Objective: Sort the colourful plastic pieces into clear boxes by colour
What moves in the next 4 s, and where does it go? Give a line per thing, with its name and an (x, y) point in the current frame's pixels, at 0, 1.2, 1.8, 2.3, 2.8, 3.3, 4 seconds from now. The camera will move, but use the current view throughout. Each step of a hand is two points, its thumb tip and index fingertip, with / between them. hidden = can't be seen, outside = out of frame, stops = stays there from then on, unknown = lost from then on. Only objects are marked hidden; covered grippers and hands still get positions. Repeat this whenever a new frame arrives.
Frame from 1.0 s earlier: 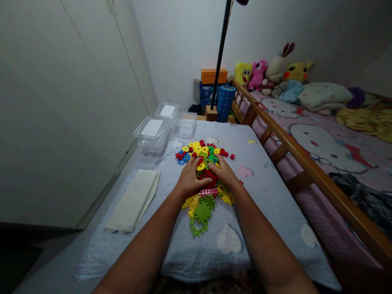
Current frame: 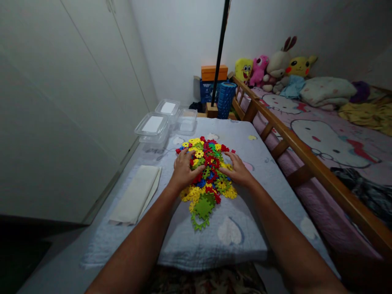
pile of colourful plastic gear pieces: (206, 173) (206, 161) (204, 164) (206, 162) (206, 159) (207, 165) (209, 167)
left hand: (203, 167)/(196, 152) (209, 173)/(204, 153) (194, 152)/(180, 139) (189, 143)/(185, 141) (196, 153)/(193, 153) (197, 139)/(195, 140) (211, 153)/(211, 143)
right hand: (218, 169)/(221, 154) (221, 171)/(223, 160) (217, 153)/(223, 143) (186, 209)/(184, 186) (203, 180)/(201, 175) (229, 152)/(229, 151) (225, 156)/(228, 147)

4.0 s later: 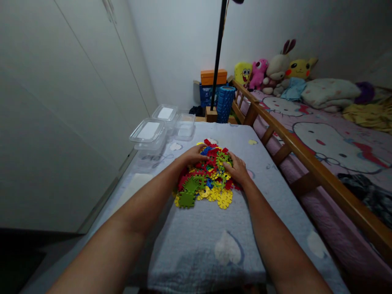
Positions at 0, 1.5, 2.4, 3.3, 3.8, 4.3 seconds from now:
left hand: (209, 159)/(209, 149) (205, 195)/(199, 161) (187, 164)/(180, 156) (192, 164)/(186, 154) (191, 165)/(187, 154) (189, 161)/(185, 153)
right hand: (224, 163)/(227, 152) (216, 156)/(213, 152) unknown

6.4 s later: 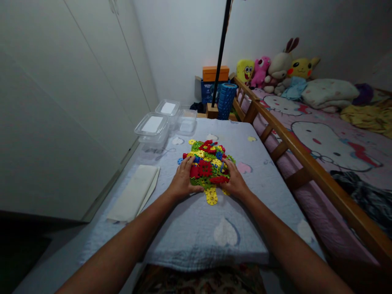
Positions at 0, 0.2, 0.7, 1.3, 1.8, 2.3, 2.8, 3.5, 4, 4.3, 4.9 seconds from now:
left hand: (203, 189)/(196, 157) (206, 182)/(199, 154) (207, 163)/(193, 144) (191, 164)/(182, 151) (190, 159)/(181, 147) (186, 158)/(177, 147) (185, 159)/(177, 148) (186, 161)/(178, 149) (193, 162)/(183, 148) (199, 161)/(189, 147) (195, 160)/(187, 146)
right hand: (215, 181)/(220, 159) (216, 176)/(220, 159) (212, 157)/(216, 148) (211, 150)/(211, 144) (208, 173)/(204, 160) (213, 164)/(209, 158) (221, 155)/(220, 153) (226, 154)/(224, 149) (207, 162)/(213, 147) (204, 162)/(210, 146) (218, 159)/(221, 147)

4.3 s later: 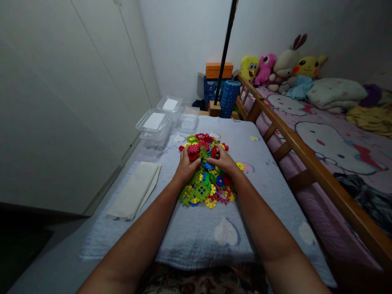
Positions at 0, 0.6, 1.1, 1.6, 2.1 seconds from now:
left hand: (200, 159)/(190, 145) (196, 159)/(189, 144) (198, 213)/(201, 171) (203, 169)/(200, 153) (191, 160)/(188, 151)
right hand: (206, 161)/(212, 145) (220, 158)/(223, 146) (210, 205)/(207, 170) (219, 163)/(218, 155) (214, 182)/(211, 171)

